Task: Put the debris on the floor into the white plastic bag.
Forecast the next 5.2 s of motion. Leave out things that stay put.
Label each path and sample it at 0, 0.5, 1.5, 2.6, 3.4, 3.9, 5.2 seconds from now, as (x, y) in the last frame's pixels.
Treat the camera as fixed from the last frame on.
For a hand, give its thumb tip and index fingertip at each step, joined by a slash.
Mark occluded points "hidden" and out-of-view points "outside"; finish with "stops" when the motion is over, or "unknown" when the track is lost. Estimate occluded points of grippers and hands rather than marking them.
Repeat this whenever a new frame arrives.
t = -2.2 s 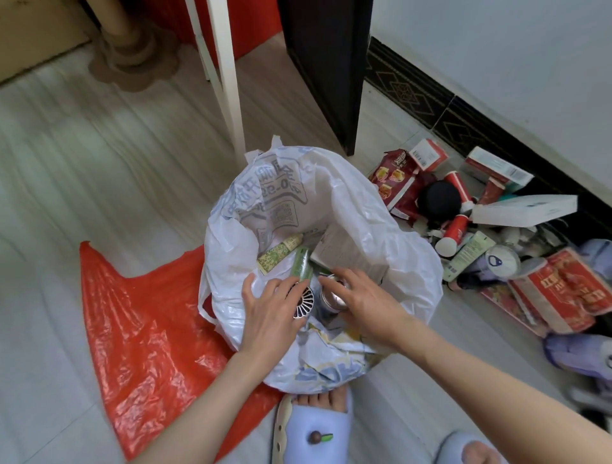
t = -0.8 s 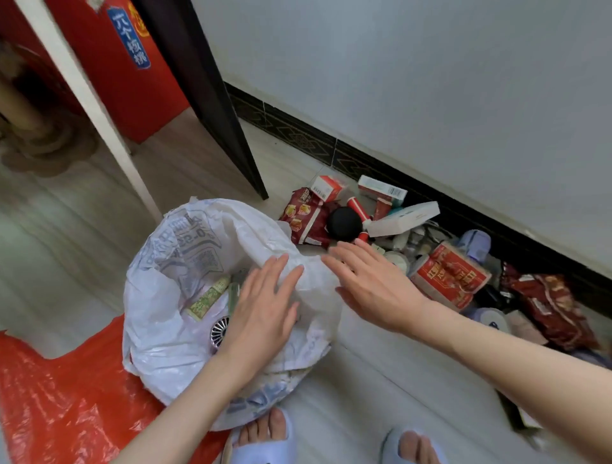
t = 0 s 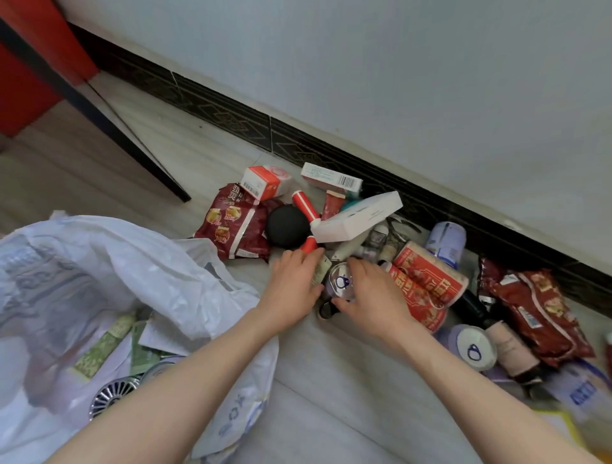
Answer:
green hand cream tube: (322, 267) (316, 274) (56, 357) (97, 352) (105, 337) stops
purple pull-tab can: (339, 281) (341, 286) (89, 342) (113, 284) (136, 290) stops
red tube with white cap: (309, 245) (309, 245) (309, 245) (309, 245) (309, 245) (305, 254) (68, 371)
small black-capped bottle: (327, 308) (327, 308) (327, 308) hidden hidden (324, 311) (130, 350)
left hand: (320, 279)/(321, 243) (314, 265)/(313, 252) (31, 375)/(31, 368) (55, 329)/(66, 333) (191, 318)/(200, 283) (311, 279)/(297, 253) (67, 363)/(63, 341)
right hand: (333, 294)/(345, 259) (334, 299)/(347, 261) (61, 376)/(75, 297) (101, 302)/(110, 262) (257, 282)/(255, 256) (318, 318)/(321, 292) (123, 355)/(126, 338)

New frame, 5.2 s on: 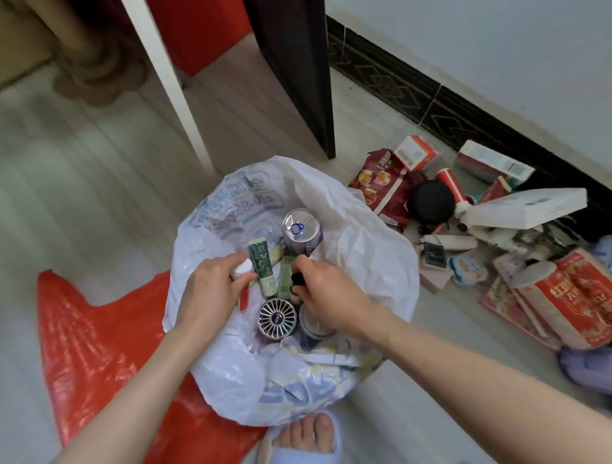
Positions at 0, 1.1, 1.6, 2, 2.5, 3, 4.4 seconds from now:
small dark makeup case: (434, 255) (434, 255) (442, 263) (450, 245) (418, 186) (242, 243) hidden
red porridge can: (557, 304) (546, 289) (541, 295) (545, 300) (500, 272) (317, 239) (331, 280)
red porridge can: (587, 282) (587, 282) (587, 282) (587, 282) (587, 282) (587, 282) (573, 273)
left hand: (253, 275)/(248, 257) (466, 256)/(474, 223) (441, 270)/(446, 250) (455, 250)/(459, 232) (431, 196)/(439, 167) (263, 247)/(257, 225) (476, 282)/(484, 253)
right hand: (298, 282)/(299, 268) (545, 298)/(567, 272) (534, 310)/(578, 279) (537, 314)/(581, 290) (479, 296)/(526, 253) (303, 268)/(326, 211) (580, 294)/(598, 270)

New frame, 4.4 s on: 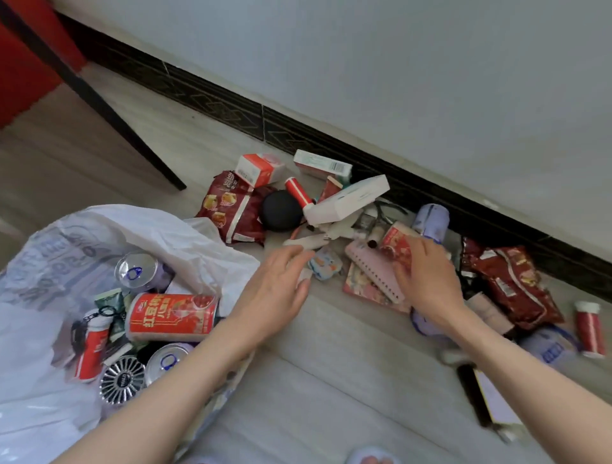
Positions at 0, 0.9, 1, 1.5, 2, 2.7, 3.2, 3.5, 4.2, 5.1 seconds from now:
small pale pink box: hidden (326, 259) (321, 248) (104, 305) (91, 328) (74, 361) stops
red porridge can: (400, 244) (400, 250) (393, 250) (168, 281) (53, 342) outside outside outside stops
dark red snack bag: (232, 208) (232, 208) (232, 208) (232, 208) (232, 208) (232, 208) (232, 208) (232, 208) (240, 210) (135, 186)
round black case: (281, 210) (281, 210) (281, 210) (281, 210) (281, 210) (281, 210) (281, 210) (281, 210) (273, 212) (227, 206)
white plastic bag: (120, 335) (120, 335) (120, 335) (120, 335) (120, 335) (146, 334) (135, 340) stops
left hand: (308, 277)/(312, 249) (322, 275)/(322, 243) (318, 266)/(314, 228) (117, 311)/(95, 288) outside outside (24, 341)/(19, 303) (182, 281)/(181, 242) (234, 206)/(217, 189) (108, 180)/(69, 148)
right hand: (397, 262)/(407, 238) (391, 264)/(418, 238) (381, 267)/(409, 235) (160, 316)/(188, 250) (56, 367)/(104, 324) (45, 393)/(46, 371) (127, 304)/(135, 281) (237, 251)/(240, 222) (269, 229)/(271, 181) (214, 233)/(235, 177)

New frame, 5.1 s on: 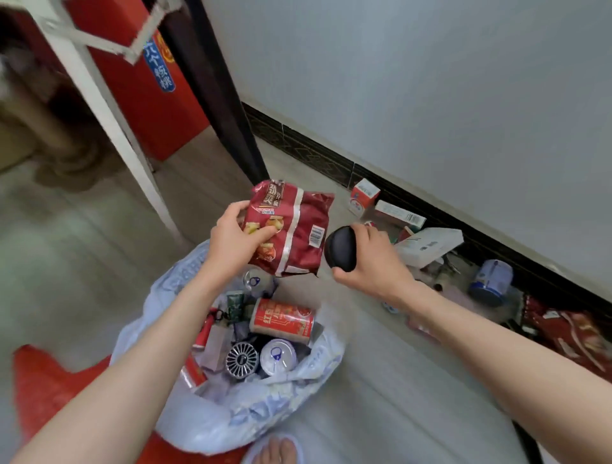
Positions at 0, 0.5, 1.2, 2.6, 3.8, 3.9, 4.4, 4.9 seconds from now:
dark red snack bag: (288, 228) (203, 342) (219, 343) stops
round black case: (341, 248) (235, 341) (227, 353) hidden hidden (228, 359) stops
small red and white box: (363, 196) (363, 196) (363, 196) (363, 196) (335, 183) (316, 195) (208, 320) (224, 295)
white box with orange triangle: (428, 246) (428, 246) (428, 246) (422, 249) (378, 229) (362, 221) (274, 314) (254, 316)
white plastic bag: (234, 346) (234, 346) (251, 325) (236, 314) stops
left hand: (278, 224)/(253, 199) (185, 340)/(165, 318) (125, 350)/(123, 352) (347, 252)/(347, 226) (340, 183)/(334, 163) (321, 192)/(316, 172) (209, 305)/(197, 290) (236, 306)/(223, 272)
right hand: (333, 267)/(349, 227) (227, 364)/(242, 314) (230, 400)/(221, 367) (439, 279)/(431, 244) (415, 228)/(413, 223) (397, 222)/(400, 221) (291, 282)/(288, 301) (251, 310)/(257, 287)

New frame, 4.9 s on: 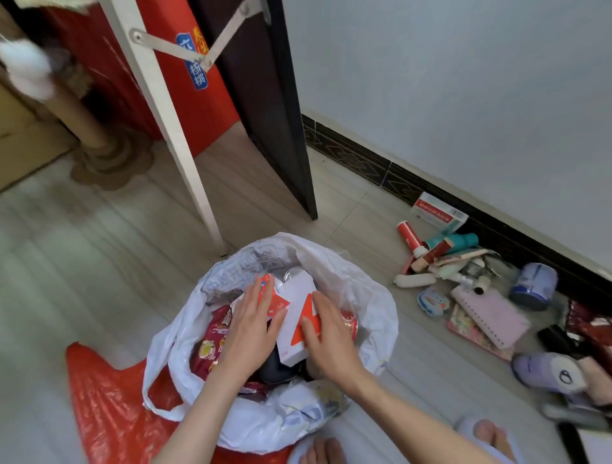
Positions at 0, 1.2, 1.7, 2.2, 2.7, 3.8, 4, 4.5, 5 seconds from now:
red tube with white cap: (411, 238) (411, 238) (408, 247) (384, 224) (260, 298) (235, 326) (231, 331) stops
white medicine box with red and teal stripes: (439, 212) (439, 212) (429, 214) (431, 209) (348, 289) (330, 310) stops
flat peach packet: (463, 256) (463, 256) (463, 256) (463, 256) (463, 256) (463, 256) (463, 256) (463, 256) (449, 247)
left hand: (288, 309)/(271, 274) (404, 244)/(423, 230) (402, 245)/(406, 234) (378, 231)/(378, 214) (265, 313)/(263, 305) (262, 343)/(242, 305) (332, 307)/(311, 265) (415, 279)/(410, 250) (410, 284)/(404, 257)
right hand: (303, 314)/(306, 290) (456, 222)/(457, 205) (448, 219)/(450, 213) (440, 212)/(444, 208) (359, 284)/(363, 282) (359, 327)/(359, 297) (408, 304)/(409, 273) (473, 250)/(469, 238) (473, 268)/(471, 257)

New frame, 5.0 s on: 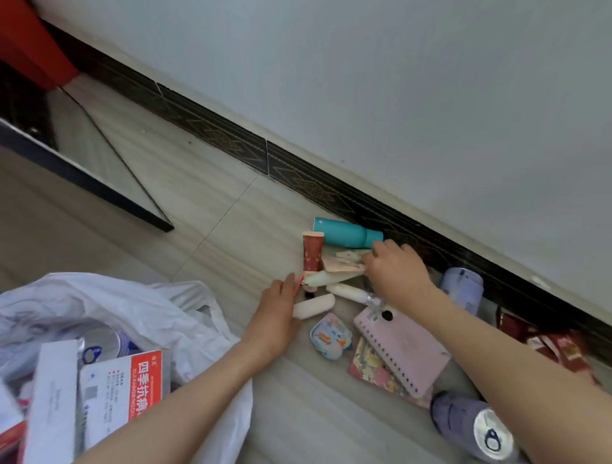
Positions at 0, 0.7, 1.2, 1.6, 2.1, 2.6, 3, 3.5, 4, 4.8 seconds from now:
white oblong case and thin pink stick: (314, 306) (252, 293) (13, 362) (28, 356) (17, 358) (7, 360) outside stops
flat peach packet: (344, 260) (323, 266) (109, 408) (98, 414) (106, 411) (110, 385) stops
dark red hand cream tube: (312, 256) (312, 256) (312, 256) (312, 256) (312, 256) (312, 256) (312, 256) (312, 256) (316, 263) (41, 306)
long pale green tube: (332, 277) (332, 277) (332, 277) (332, 277) (332, 277) (332, 277) (332, 277) (329, 272) (329, 277) (196, 280)
left hand: (299, 313)/(293, 273) (237, 277)/(232, 263) outside outside (24, 360)/(12, 381) (34, 378)/(66, 349) (261, 311)/(263, 270) (320, 285)/(307, 241) (297, 270)/(292, 260) (46, 242)/(43, 236)
right hand: (380, 283)/(378, 268) (347, 254)/(352, 264) (158, 380)/(153, 398) (134, 398)/(127, 369) (141, 394)/(137, 377) (141, 413)/(148, 376) (336, 301)/(339, 274) (345, 275)/(339, 254) (353, 273)/(343, 257) (227, 297)/(238, 268)

